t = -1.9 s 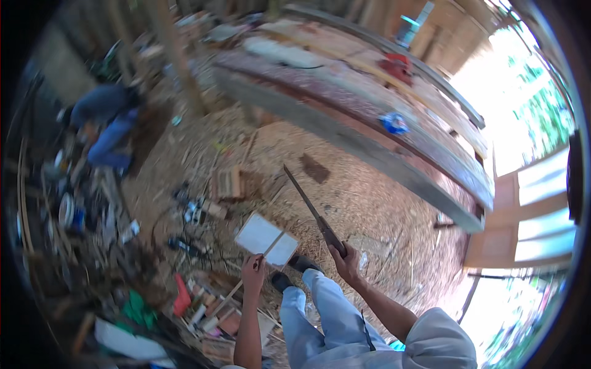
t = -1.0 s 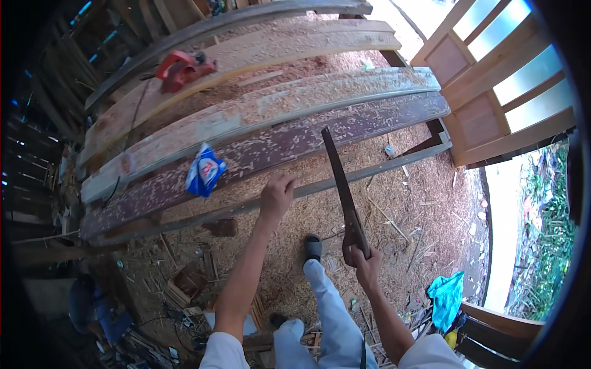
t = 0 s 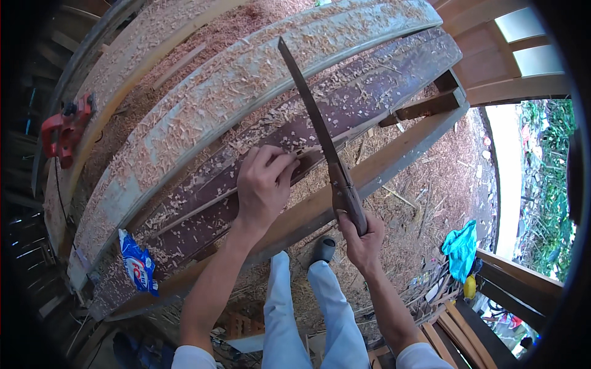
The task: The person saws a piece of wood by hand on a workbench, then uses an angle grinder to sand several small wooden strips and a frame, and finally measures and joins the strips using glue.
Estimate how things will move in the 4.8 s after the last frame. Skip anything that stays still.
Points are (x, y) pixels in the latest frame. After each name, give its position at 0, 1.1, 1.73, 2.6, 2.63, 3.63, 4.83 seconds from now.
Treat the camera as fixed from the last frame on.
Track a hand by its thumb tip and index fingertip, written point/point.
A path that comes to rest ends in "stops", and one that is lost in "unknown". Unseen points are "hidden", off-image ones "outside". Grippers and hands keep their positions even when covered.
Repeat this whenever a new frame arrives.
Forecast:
hand saw with wooden handle: (326, 143) (320, 157) (315, 206) (323, 208) (324, 208) (318, 197) (320, 208)
thin wooden strip: (273, 169) (274, 159) stops
left hand: (294, 162)/(292, 154) (293, 149)/(288, 146) (274, 153)/(281, 143) (277, 152)/(278, 149) stops
right hand: (341, 215)/(342, 213) (340, 221)/(348, 224) (336, 265)/(344, 271) (335, 255)/(340, 261) (338, 255)/(341, 261) (333, 253)/(334, 251) (330, 257)/(330, 250)

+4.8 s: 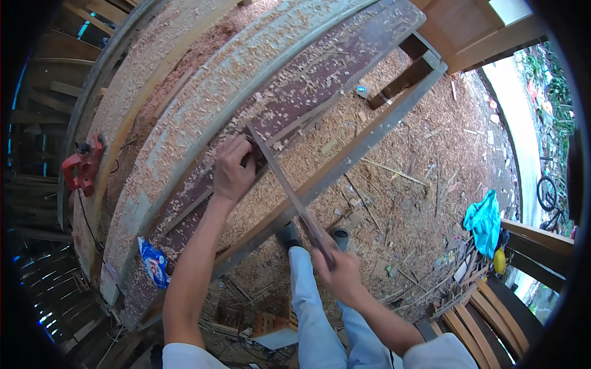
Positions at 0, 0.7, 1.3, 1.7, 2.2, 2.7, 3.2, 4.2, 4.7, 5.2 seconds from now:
hand saw with wooden handle: (293, 196) (279, 183) (291, 189) (320, 188) (322, 175) (277, 157) (270, 155) (265, 149) (273, 158) (296, 170)
thin wooden strip: (249, 158) (244, 158) (243, 150) (245, 149) (242, 167) (244, 170) (245, 166) (250, 164) (252, 160) (255, 151)
left hand: (252, 152)/(250, 151) (251, 153)/(248, 151) (248, 144)/(245, 144) (255, 140)/(249, 138) (263, 149)/(258, 147) (257, 154)/(253, 152) (251, 158)/(251, 155) (255, 155)/(254, 153) (251, 153)/(250, 154) (257, 147)/(256, 141)
right hand: (307, 241)/(309, 234) (301, 229)/(304, 228) (313, 245)/(323, 254) (346, 243)/(349, 249) (351, 233)/(353, 240) (309, 204)/(318, 214) (303, 204)/(317, 213) (298, 200)/(313, 210) (302, 206)/(315, 214) (320, 223)/(323, 231)

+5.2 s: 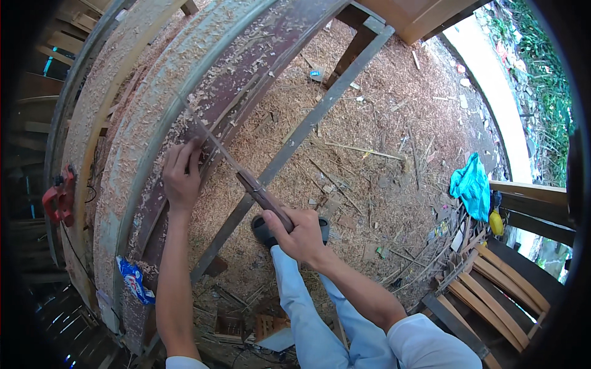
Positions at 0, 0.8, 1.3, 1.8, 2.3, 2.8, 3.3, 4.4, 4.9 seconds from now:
hand saw with wooden handle: (232, 162) (237, 163) (218, 158) (225, 156) (224, 166) (214, 166) (214, 160) (230, 182) (249, 193)
thin wooden strip: (195, 152) (191, 169) (190, 168) (190, 166) (190, 167) (190, 166) (189, 168) (189, 173) (192, 168)
left hand: (196, 148)/(194, 142) (203, 151)/(198, 149) (203, 154)/(199, 151) (201, 151)/(196, 147) (197, 152)/(196, 146) (191, 154)/(192, 148) (168, 132)/(162, 130) (165, 130)/(148, 125) (166, 129)/(149, 123)
right hand: (265, 213)/(274, 222) (277, 214)/(286, 222) (256, 202)/(268, 213) (261, 199)/(273, 210) (259, 214)/(275, 224) (247, 216)/(266, 228) (245, 203)/(261, 214) (263, 226)/(275, 233) (272, 237)/(282, 240)

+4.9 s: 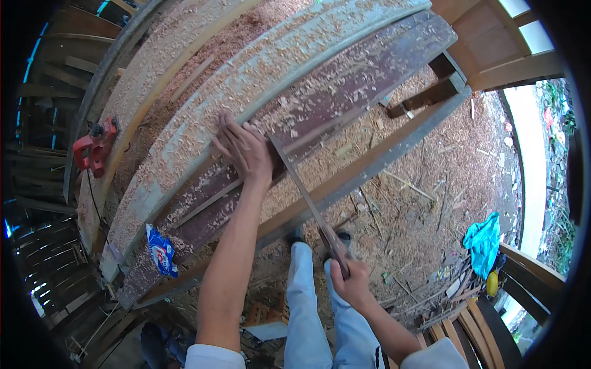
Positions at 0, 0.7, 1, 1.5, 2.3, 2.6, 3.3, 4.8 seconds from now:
hand saw with wooden handle: (312, 207) (278, 158) (271, 141) (301, 184) (281, 158) (270, 148) (321, 209) (283, 140)
thin wooden strip: (262, 167) (262, 167) (263, 165) (251, 161) (258, 164) stops
right hand: (323, 252)/(329, 255) (302, 212)/(307, 213) (293, 198)/(299, 203) (324, 239)/(337, 249) (309, 213)/(320, 225) (299, 192)/(310, 203) (348, 265)/(355, 272) (306, 181)/(312, 196)

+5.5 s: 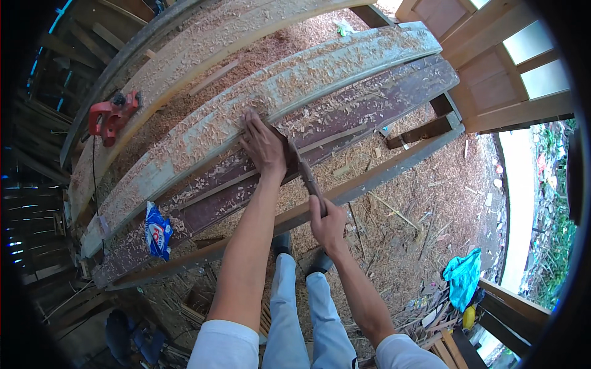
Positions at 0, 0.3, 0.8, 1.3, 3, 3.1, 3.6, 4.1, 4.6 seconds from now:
hand saw with wooden handle: (295, 154) (302, 150) (297, 154) (300, 181) (304, 179) (310, 198) (305, 176) (302, 184) (310, 202)
left hand: (262, 122)/(254, 109) (265, 120)/(254, 110) (262, 122)/(251, 113) (272, 121)/(266, 110) (285, 157)/(286, 153) (286, 158)/(288, 153) (288, 158)/(291, 155) (285, 159)/(287, 156) (287, 160)/(286, 158)
right hand: (309, 196)/(316, 208) (323, 191)/(318, 208) (311, 197)/(312, 212) (307, 227)/(308, 239) (312, 229)/(319, 242) (315, 243)/(322, 256) (314, 233)/(319, 245) (311, 237)/(318, 244) (319, 245)/(324, 253)

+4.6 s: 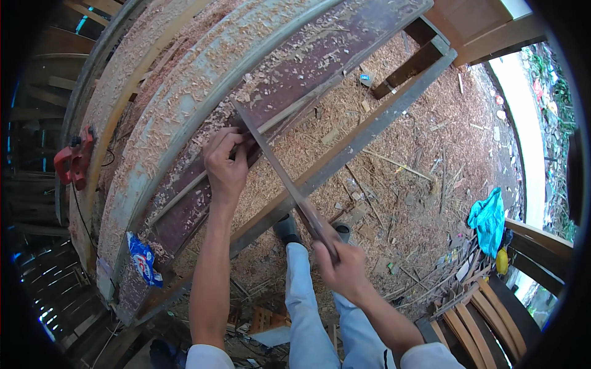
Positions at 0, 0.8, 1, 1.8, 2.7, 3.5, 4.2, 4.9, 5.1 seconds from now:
hand saw with wooden handle: (288, 184) (264, 135) (287, 179) (280, 178) (258, 130) (332, 188) (263, 127) (292, 126) (272, 119)
left hand: (246, 140)/(244, 139) (247, 139)/(247, 139) (244, 141)/(244, 140) (241, 140)/(239, 139) (248, 139)/(246, 140) (253, 127)/(246, 128) (251, 128)/(245, 132) (257, 127)/(250, 128) (258, 130)/(251, 131)
right hand: (313, 237)/(323, 245) (297, 207)/(303, 212) (308, 228)/(310, 227) (304, 240)/(317, 250) (280, 195)/(291, 203) (356, 256)/(354, 267) (291, 175)/(300, 191) (332, 173)/(335, 194) (310, 161)/(314, 183)

